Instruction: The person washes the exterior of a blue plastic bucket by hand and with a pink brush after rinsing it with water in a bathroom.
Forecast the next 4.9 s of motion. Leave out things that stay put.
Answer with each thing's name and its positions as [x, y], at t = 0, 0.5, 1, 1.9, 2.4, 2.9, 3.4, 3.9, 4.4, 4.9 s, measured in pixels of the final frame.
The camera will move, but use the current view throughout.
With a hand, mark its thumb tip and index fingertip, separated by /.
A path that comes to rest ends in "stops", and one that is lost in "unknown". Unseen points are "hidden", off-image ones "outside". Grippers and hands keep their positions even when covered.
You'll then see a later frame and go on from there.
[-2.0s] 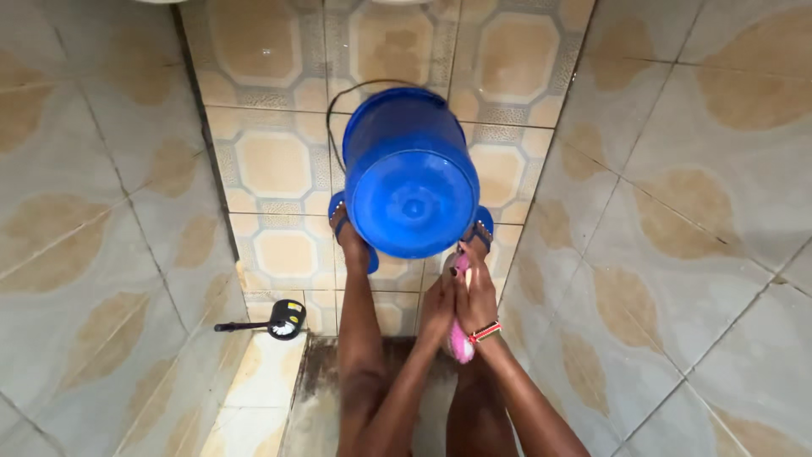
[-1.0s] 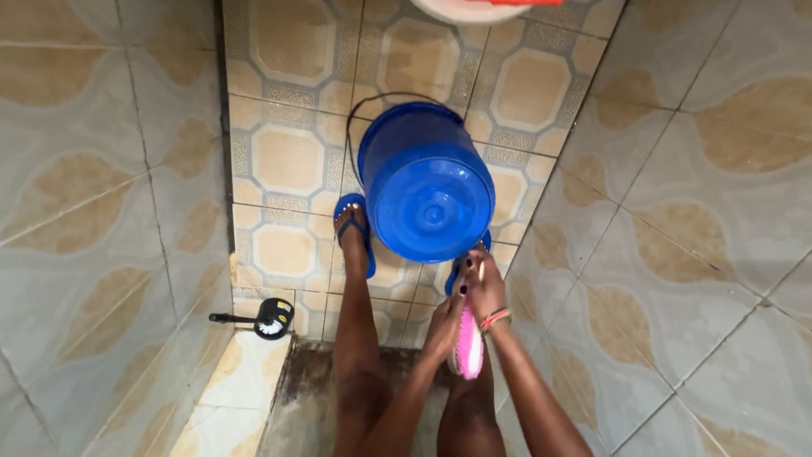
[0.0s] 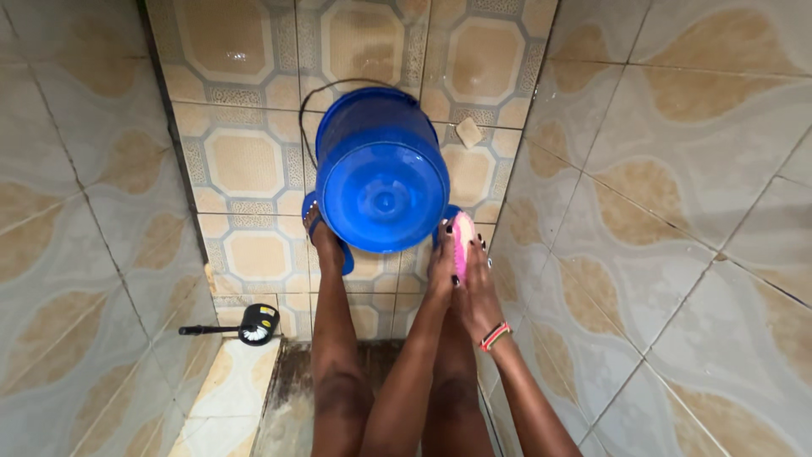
blue plastic bucket: [382, 173] [382, 173] [363, 152] [345, 146] [339, 134] [369, 121] [372, 120] [378, 124] [375, 122] [366, 135]
pink scrub brush: [462, 249] [476, 270] [448, 165] [423, 138] [438, 143] [392, 147] [409, 218] [443, 202] [415, 238] [503, 160]
left hand: [449, 234]/[446, 220] [467, 246]/[455, 226] [336, 182]/[327, 156] [338, 179]/[333, 155] [334, 168]/[328, 142] [347, 163]/[352, 128] [373, 98]/[365, 66] [366, 120]/[363, 90] [372, 124]/[368, 98] [360, 126]/[355, 98]
right hand: [459, 283]/[474, 245] [471, 258]/[465, 235] [430, 175]/[468, 159] [404, 141]/[446, 136] [421, 140]/[464, 132] [378, 156]/[410, 141] [391, 206]/[414, 196] [425, 206]/[444, 197] [412, 240]/[446, 219] [490, 154]/[510, 137]

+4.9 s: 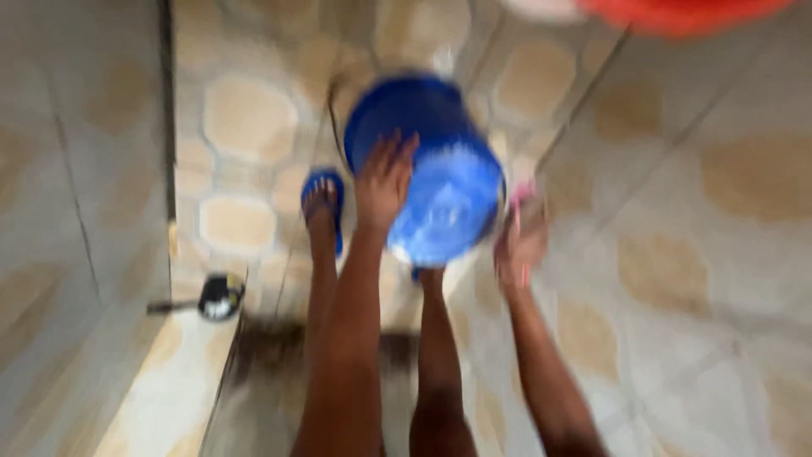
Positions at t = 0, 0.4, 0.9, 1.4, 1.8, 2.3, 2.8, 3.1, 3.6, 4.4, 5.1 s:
blue plastic bucket: [425, 168] [424, 160] [421, 159] [420, 164] [419, 165] [417, 151] [416, 138] [411, 144] [409, 145] [408, 149] [385, 160]
pink scrub brush: [520, 209] [491, 160] [460, 159] [505, 215] [496, 164] [501, 169] [477, 127] [461, 143] [464, 138] [454, 242] [425, 158]
left hand: [409, 154]/[414, 129] [417, 167]/[419, 143] [403, 159]/[404, 132] [405, 155]/[398, 133] [417, 163]/[407, 134] [371, 200]/[353, 180] [412, 128]/[405, 99] [412, 136]/[405, 109] [419, 127]/[408, 100] [434, 138]/[421, 111] [382, 155]/[371, 130]
right hand: [514, 203]/[527, 191] [463, 168]/[502, 148] [440, 172]/[451, 153] [490, 204]/[520, 191] [473, 164]/[511, 153] [486, 176]/[518, 156] [449, 133]/[479, 108] [436, 151]/[475, 133] [443, 148]/[476, 130] [459, 229]/[487, 229] [409, 169]/[434, 146]

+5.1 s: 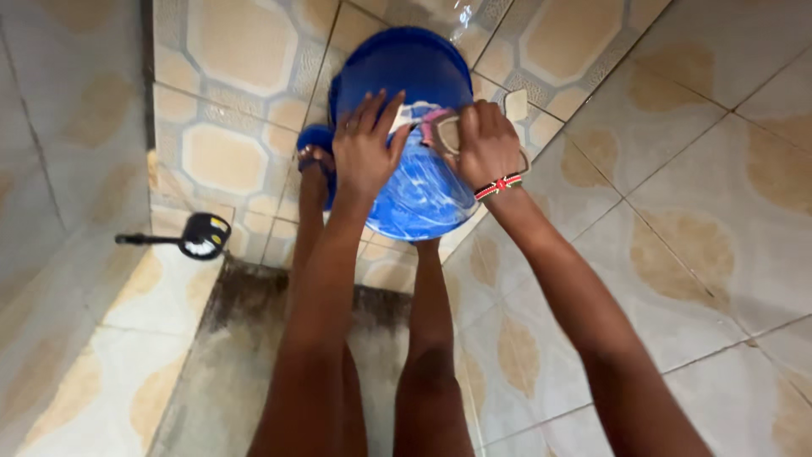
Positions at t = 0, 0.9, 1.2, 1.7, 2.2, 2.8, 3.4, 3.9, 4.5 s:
blue plastic bucket: [410, 132] [403, 123] [399, 125] [412, 136] [421, 119] [430, 120] [430, 111] [424, 120] [431, 116]
pink scrub brush: [454, 133] [488, 163] [429, 127] [481, 220] [446, 117] [513, 170] [477, 189] [509, 178] [494, 204]
left hand: [406, 126]/[397, 95] [387, 116]/[386, 89] [383, 114]/[383, 92] [387, 125]/[380, 105] [383, 117]/[366, 94] [393, 119]/[382, 91] [398, 116]/[382, 94] [398, 127]/[383, 106] [422, 128]/[390, 100]
right hand: [435, 145]/[466, 121] [472, 152]/[499, 144] [392, 139]/[423, 113] [485, 202]/[527, 206] [398, 134]/[445, 96] [500, 142]/[516, 144] [463, 175]/[503, 176] [499, 168]/[521, 170] [501, 176]/[514, 182]

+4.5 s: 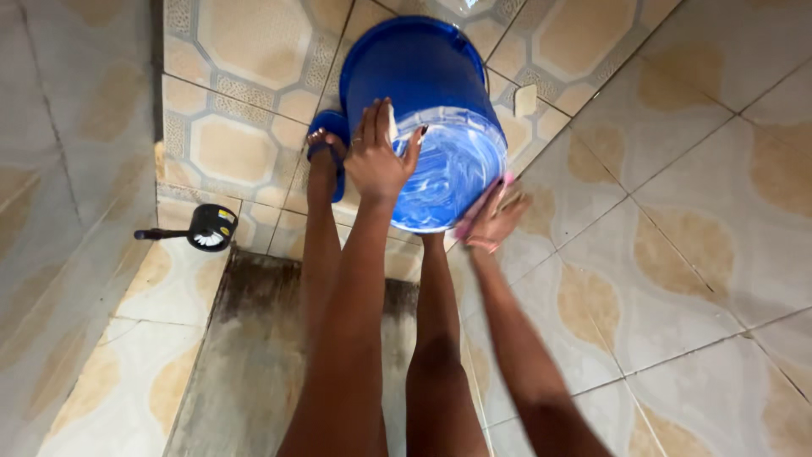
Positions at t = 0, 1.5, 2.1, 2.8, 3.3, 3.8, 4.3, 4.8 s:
blue plastic bucket: [424, 122] [429, 117] [422, 117] [442, 120] [454, 117] [459, 127] [452, 128] [451, 124]
pink scrub brush: [485, 207] [416, 142] [491, 202] [393, 200] [518, 193] [430, 223] [446, 199] [492, 161]
left hand: [415, 133]/[384, 105] [393, 121]/[388, 93] [412, 111]/[389, 79] [459, 124]/[450, 74] [467, 109]/[455, 75] [437, 108]/[442, 86] [438, 107]/[442, 84] [434, 106]/[435, 87]
right hand: [492, 180]/[505, 185] [400, 153]/[447, 126] [496, 180]/[532, 178] [380, 199]/[403, 168] [506, 186]/[538, 183] [415, 224]/[449, 208] [427, 204]/[463, 179] [488, 165]/[523, 163]

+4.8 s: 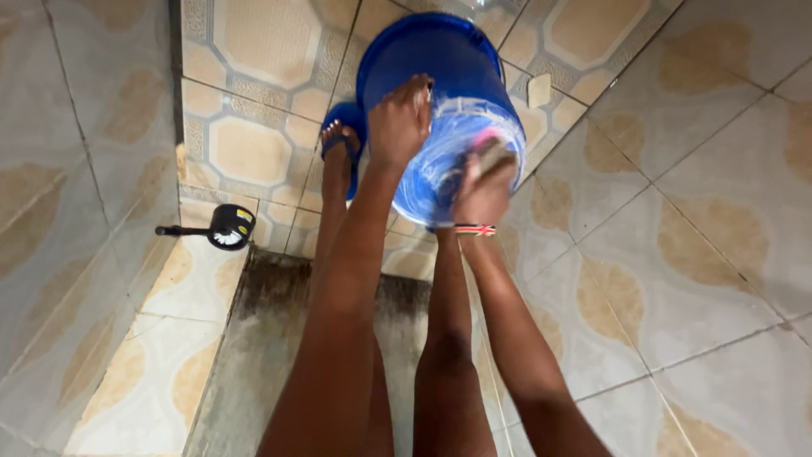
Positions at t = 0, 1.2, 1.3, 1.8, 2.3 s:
blue plastic bucket: [440, 118] [487, 142] [485, 141] [467, 139] [482, 151]
pink scrub brush: [486, 155] [576, 205] [577, 196] [555, 192] [495, 192]
left hand: [422, 101]/[422, 82] [412, 68]/[396, 60] [403, 86]/[399, 76] [412, 186]/[408, 181] [438, 194]/[422, 189]
right hand: [482, 159]/[519, 156] [568, 211]/[600, 193] [575, 197]/[604, 182] [569, 184]/[597, 172] [491, 208]/[509, 180]

